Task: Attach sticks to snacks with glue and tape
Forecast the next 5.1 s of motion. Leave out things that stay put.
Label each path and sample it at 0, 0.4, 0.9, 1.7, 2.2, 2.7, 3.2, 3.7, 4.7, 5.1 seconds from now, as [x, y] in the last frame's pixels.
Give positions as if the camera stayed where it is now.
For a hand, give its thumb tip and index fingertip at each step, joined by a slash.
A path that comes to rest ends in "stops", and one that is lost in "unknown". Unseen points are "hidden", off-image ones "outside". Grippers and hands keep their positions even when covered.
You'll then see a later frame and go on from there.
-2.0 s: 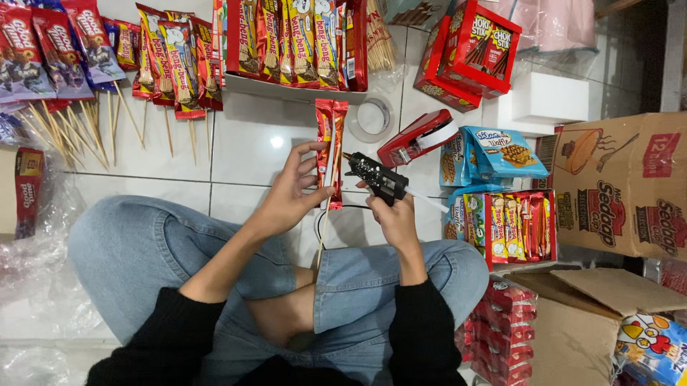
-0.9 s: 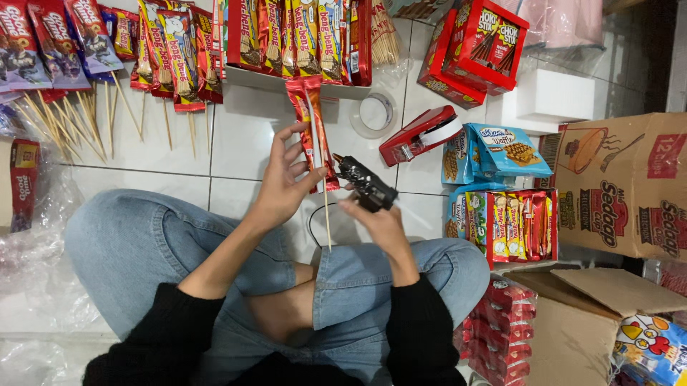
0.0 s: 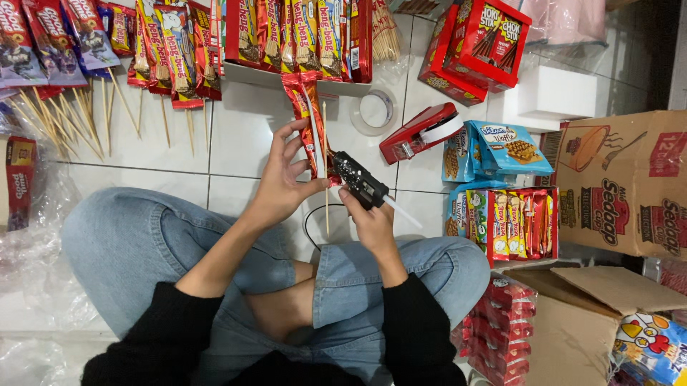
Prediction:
red wrapped snack bar: [311, 129] [308, 127] [300, 117] [294, 117] [290, 110] [287, 110] [288, 113] [286, 116] stops
wooden skewer: [325, 172] [323, 169] [317, 160] [314, 157] [313, 154] [307, 159] [307, 162] [303, 165] stops
black hot glue gun: [360, 179] [356, 178] [356, 176] [349, 187] stops
left hand: [329, 183]/[303, 120] [326, 181]/[302, 121] [319, 175]/[292, 114] [315, 173]/[287, 113] [309, 154]/[282, 109] [295, 153]/[280, 111] [291, 139]/[282, 111] [294, 139]/[276, 115] stops
right hand: [342, 188]/[342, 194] [340, 186]/[344, 205] [349, 187]/[351, 174] [328, 197]/[327, 186] [319, 204]/[317, 202] [318, 207]/[314, 206] [319, 209]/[313, 210] [314, 212]/[309, 214] stops

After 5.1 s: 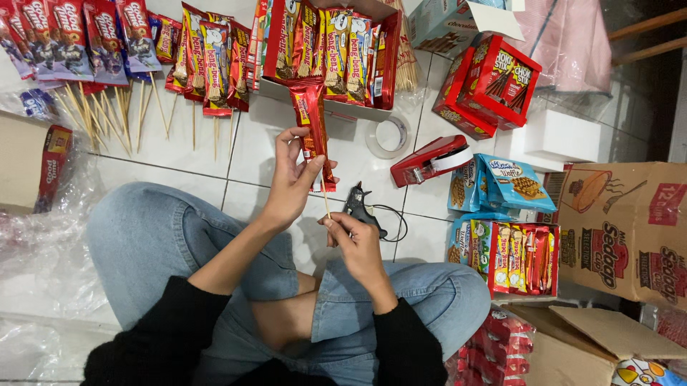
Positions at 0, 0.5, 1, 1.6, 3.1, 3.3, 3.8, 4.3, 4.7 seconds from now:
red wrapped snack bar: [312, 134] [313, 136] [311, 136] [322, 156] [339, 161] [338, 161] [345, 165] [351, 173] [355, 183]
wooden skewer: [322, 180] [323, 181] [323, 182] [346, 209] [346, 223] [346, 224] [350, 227] [349, 235] [348, 241]
left hand: [319, 157]/[305, 132] [320, 158]/[306, 133] [321, 158]/[304, 136] [341, 174]/[314, 159] [350, 194]/[342, 153] [350, 194]/[342, 151] [355, 209]/[348, 154] [355, 220]/[355, 161] [354, 225]/[360, 166]
right hand: [326, 220]/[320, 225] [327, 220]/[319, 224] [329, 218]/[320, 224] [346, 198]/[350, 201] [421, 177]/[417, 179] [416, 176]/[411, 179] [403, 175]/[403, 180] [368, 195]/[368, 190] [359, 210]/[355, 206]

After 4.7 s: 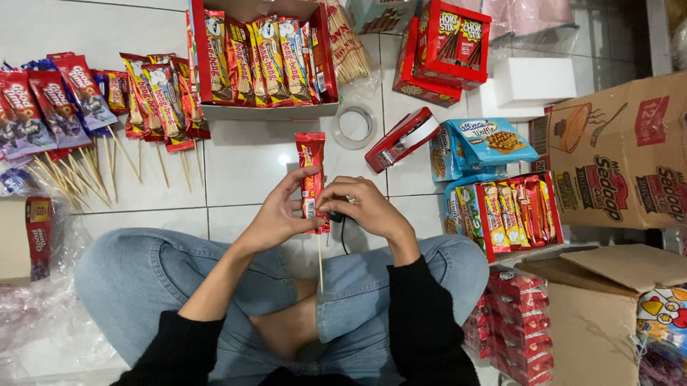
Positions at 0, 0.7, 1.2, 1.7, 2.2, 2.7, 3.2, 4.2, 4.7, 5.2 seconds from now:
red wrapped snack bar: [312, 182] [312, 186] [314, 184] [310, 178] [305, 175] [308, 175] [311, 179] [324, 205] [321, 202] [322, 194]
wooden skewer: [319, 240] [314, 244] [316, 243] [321, 238] [318, 237] [320, 236] [320, 240] [309, 266] [303, 267] [315, 255]
left hand: [324, 223]/[316, 164] [320, 225]/[318, 167] [322, 226]/[319, 166] [327, 226]/[320, 169] [321, 225]/[313, 169] [323, 224]/[315, 169] [325, 230]/[319, 172] [322, 253]/[334, 185] [319, 252]/[330, 181] [327, 245]/[327, 170]
right hand: [320, 208]/[315, 205] [315, 211]/[324, 154] [308, 217]/[335, 139] [332, 181]/[367, 131] [395, 154]/[393, 155] [387, 161]/[381, 166] [376, 164]/[380, 167] [325, 207]/[323, 200] [333, 196]/[355, 137] [320, 191]/[356, 132]

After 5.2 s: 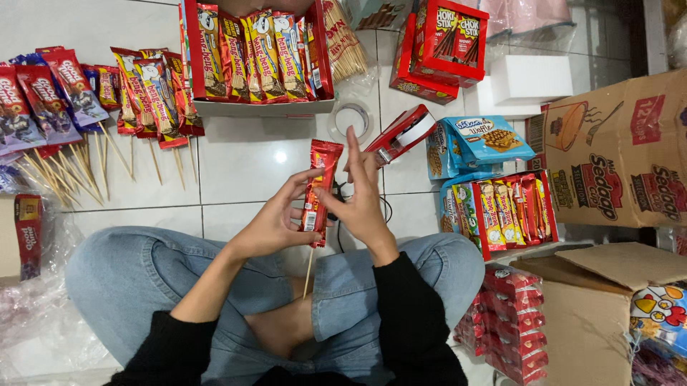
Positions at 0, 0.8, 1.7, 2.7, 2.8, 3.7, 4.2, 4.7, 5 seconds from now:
red wrapped snack bar: [319, 192] [313, 190] [304, 189] [303, 211] [303, 212] [308, 211] [303, 191] [139, 86] [133, 83]
wooden skewer: [311, 253] [312, 249] [302, 246] [278, 270] [279, 271] [283, 271] [295, 248] [164, 167] [157, 146]
left hand: [323, 243]/[324, 167] [319, 221]/[315, 173] [309, 196]/[299, 160] [320, 212]/[318, 188] [319, 212]/[318, 188] [317, 215]/[315, 188] [305, 191]/[312, 167] [155, 88]/[146, 81] [144, 81]/[124, 76]
right hand: [316, 189]/[353, 130] [392, 152]/[389, 152] [377, 159]/[376, 163] [320, 196]/[318, 191] [319, 196]/[317, 190] [313, 181]/[357, 127] [338, 162]/[364, 132] [320, 169]/[326, 149] [312, 172]/[316, 155]

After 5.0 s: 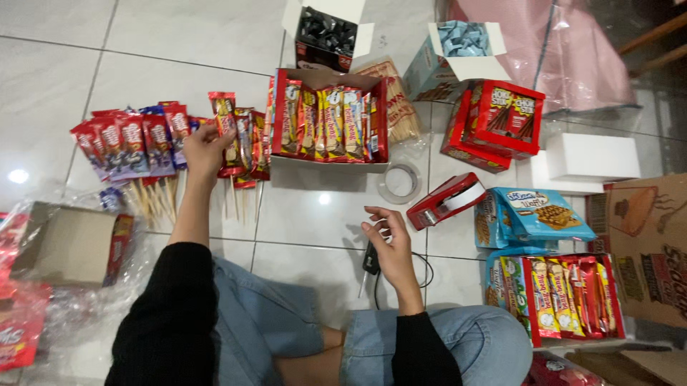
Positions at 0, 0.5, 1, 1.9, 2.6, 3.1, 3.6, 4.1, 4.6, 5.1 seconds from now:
red wrapped snack bar: hidden hidden hidden [306, 113] [322, 225] [315, 227] [306, 228] [320, 222] [324, 217] [325, 224]
left hand: [234, 132]/[220, 127] [235, 130]/[207, 116] [280, 221]/[279, 206] [304, 210]/[303, 198] [316, 216]/[298, 181] [308, 211]/[309, 201] [300, 210]/[297, 203] [307, 220]/[303, 196] [292, 207]/[291, 191] [306, 210]/[305, 205]
right hand: [362, 225]/[367, 209] [367, 217]/[372, 203] [371, 185]/[376, 175] [307, 148]/[322, 148] [327, 255]/[339, 230] [339, 241]/[322, 230] [324, 257]/[323, 230] [353, 233]/[339, 228] [353, 242]/[353, 216] [330, 244]/[337, 224]

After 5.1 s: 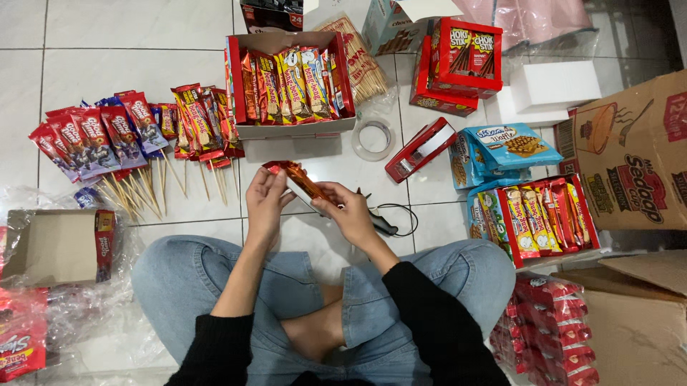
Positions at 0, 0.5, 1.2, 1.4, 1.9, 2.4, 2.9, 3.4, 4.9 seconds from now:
black hot glue gun: [376, 220] [376, 220] [376, 220] [376, 220] [376, 220] [376, 220] [376, 220] [376, 220] [350, 171]
red wrapped snack bar: [303, 184] [289, 193] [308, 191] [304, 186] [306, 185] [309, 177] [307, 170] [305, 166] [315, 175]
wooden skewer: hidden hidden hidden hidden [384, 90] [376, 219] [338, 241] [324, 216] [322, 224]
left hand: [281, 174]/[280, 170] [263, 169]/[267, 181] [314, 196]/[302, 165] [313, 192]/[303, 162] [311, 188]/[305, 163] [319, 189]/[319, 167] [319, 193]/[293, 144] [320, 197]/[290, 146] [324, 212]/[305, 156]
right hand: [310, 203]/[314, 183] [298, 217]/[304, 192] [395, 104]/[393, 100] [380, 96]/[384, 98] [394, 102]/[396, 103] [394, 239]/[384, 242] [348, 267]/[343, 272] [343, 264]/[336, 264] [351, 195]/[365, 204]

